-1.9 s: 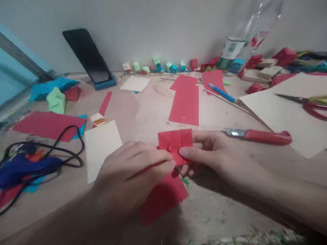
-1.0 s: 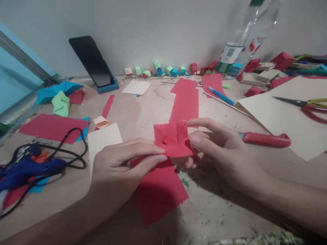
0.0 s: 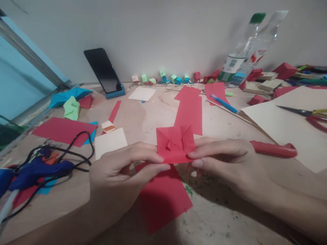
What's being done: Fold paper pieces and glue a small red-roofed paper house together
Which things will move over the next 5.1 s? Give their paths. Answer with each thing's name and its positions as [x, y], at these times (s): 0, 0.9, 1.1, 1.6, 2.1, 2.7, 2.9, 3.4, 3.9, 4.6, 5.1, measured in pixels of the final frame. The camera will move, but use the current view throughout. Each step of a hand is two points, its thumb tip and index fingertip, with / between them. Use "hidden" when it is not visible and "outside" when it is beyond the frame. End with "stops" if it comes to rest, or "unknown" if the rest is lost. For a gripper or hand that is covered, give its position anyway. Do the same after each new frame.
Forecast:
folded red paper piece: [176, 144] [175, 146] [174, 149] [179, 162] [181, 165] [183, 169] [183, 169] [183, 172] [182, 166] [184, 170] [183, 174]
left hand: [161, 158]/[163, 166] [161, 157]/[159, 158] [161, 157]/[153, 144] [169, 171]/[172, 147] [178, 168]/[178, 171] [181, 174]/[177, 177] [177, 168]/[179, 175] [179, 172]/[180, 178] [172, 163]/[181, 168] [172, 163]/[180, 170] [174, 166]/[179, 174]
right hand: [187, 161]/[188, 159] [184, 160]/[188, 164] [179, 163]/[187, 168] [175, 175]/[174, 153] [179, 171]/[182, 168] [176, 174]/[175, 177] [176, 175]/[175, 178] [176, 181]/[173, 177] [174, 185]/[175, 174] [174, 181]/[174, 175] [177, 172]/[178, 179]

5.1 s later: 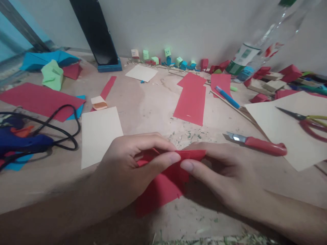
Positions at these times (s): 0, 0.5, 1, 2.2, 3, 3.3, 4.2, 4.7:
folded red paper piece: [184, 162] [184, 167] [182, 148] [179, 130] [179, 141] [178, 143] [185, 141] [182, 156]
left hand: [175, 152]/[179, 161] [179, 156]/[182, 164] [170, 142]/[172, 153] [169, 137]/[169, 142] [178, 148]/[176, 162] [175, 148]/[172, 166] [178, 152]/[175, 165] [171, 149]/[167, 153]
right hand: [178, 159]/[178, 167] [179, 157]/[186, 177] [177, 171]/[181, 147] [194, 137]/[198, 134] [180, 148]/[181, 163] [178, 149]/[180, 164] [177, 153]/[177, 169] [175, 157]/[189, 180]

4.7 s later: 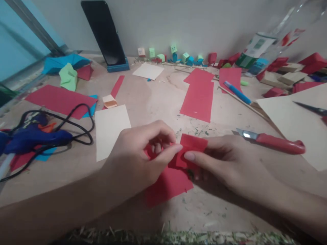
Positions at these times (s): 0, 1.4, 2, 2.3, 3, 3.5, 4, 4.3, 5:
folded red paper piece: [190, 151] [188, 162] [186, 129] [192, 120] [188, 139] [187, 140] [190, 142] [190, 143] [191, 140]
left hand: [180, 144]/[175, 148] [185, 149]/[185, 158] [176, 124]/[166, 124] [182, 145]/[176, 129] [181, 143]/[172, 121] [182, 146]/[177, 165] [183, 147]/[177, 165] [183, 148]/[175, 164] [181, 146]/[184, 132]
right hand: [184, 152]/[198, 175] [186, 160]/[195, 175] [196, 143]/[197, 145] [204, 131]/[202, 135] [188, 147]/[182, 150] [186, 142]/[184, 159] [180, 153]/[193, 178] [183, 153]/[187, 175] [194, 135]/[191, 153]

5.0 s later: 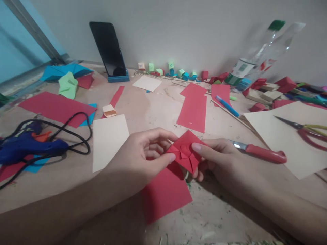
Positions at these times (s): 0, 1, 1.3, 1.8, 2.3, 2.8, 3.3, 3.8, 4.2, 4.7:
folded red paper piece: [187, 150] [183, 159] [179, 159] [184, 157] [183, 163] [182, 168] [182, 167] [187, 169] [186, 169] [183, 164]
left hand: [178, 157]/[181, 143] [177, 142]/[178, 149] [175, 151]/[178, 149] [187, 163]/[184, 157] [185, 161]/[186, 160] [185, 159]/[185, 163] [180, 156]/[182, 164] [182, 184]/[184, 180] [178, 193]/[183, 183] [177, 154]/[181, 159]
right hand: [190, 146]/[187, 164] [188, 151]/[180, 147] [184, 160]/[182, 153] [185, 166]/[182, 160] [185, 162]/[185, 157] [184, 165]/[185, 157] [184, 163]/[183, 158] [185, 172]/[172, 159] [185, 169]/[177, 165] [185, 166]/[183, 160]

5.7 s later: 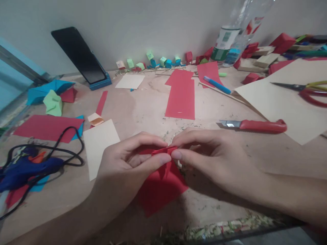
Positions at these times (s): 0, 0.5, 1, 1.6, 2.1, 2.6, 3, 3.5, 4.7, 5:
folded red paper piece: [166, 158] [161, 158] [165, 160] [169, 158] [166, 161] [171, 158] [170, 159] [169, 162] [168, 165] [168, 164]
left hand: [168, 152]/[167, 147] [162, 143]/[160, 144] [162, 145]/[156, 146] [160, 145]/[156, 146] [161, 147]/[161, 150] [160, 142]/[161, 145] [160, 142]/[162, 146] [166, 154]/[171, 156] [164, 155]/[166, 162] [165, 155]/[169, 162]
right hand: [169, 150]/[168, 153] [169, 152]/[167, 150] [163, 160]/[167, 162] [174, 147]/[167, 146] [165, 165]/[166, 154] [175, 148]/[171, 148] [176, 151]/[169, 148] [173, 166]/[172, 151] [168, 151]/[169, 163] [169, 151]/[167, 160]

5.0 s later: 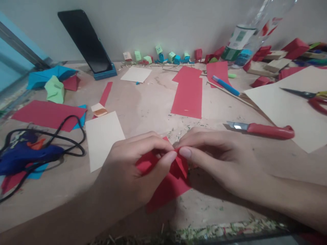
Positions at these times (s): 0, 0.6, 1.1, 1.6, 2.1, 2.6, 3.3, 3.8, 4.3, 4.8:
folded red paper piece: [177, 162] [178, 162] [176, 159] [169, 163] [167, 159] [165, 155] [171, 164] [173, 158] [176, 153] [180, 153]
left hand: [174, 152]/[177, 160] [172, 153]/[175, 158] [168, 147]/[171, 151] [171, 143]/[170, 152] [167, 136]/[165, 145] [162, 133]/[159, 144] [170, 146]/[173, 157] [169, 144]/[173, 156] [168, 139]/[172, 134] [162, 140]/[170, 143]
right hand: [178, 148]/[176, 157] [177, 150]/[174, 158] [176, 150]/[174, 159] [174, 155]/[177, 172] [177, 150]/[181, 170] [177, 150]/[182, 169] [176, 152]/[180, 171] [179, 146]/[184, 164] [181, 142]/[192, 161] [175, 152]/[178, 148]

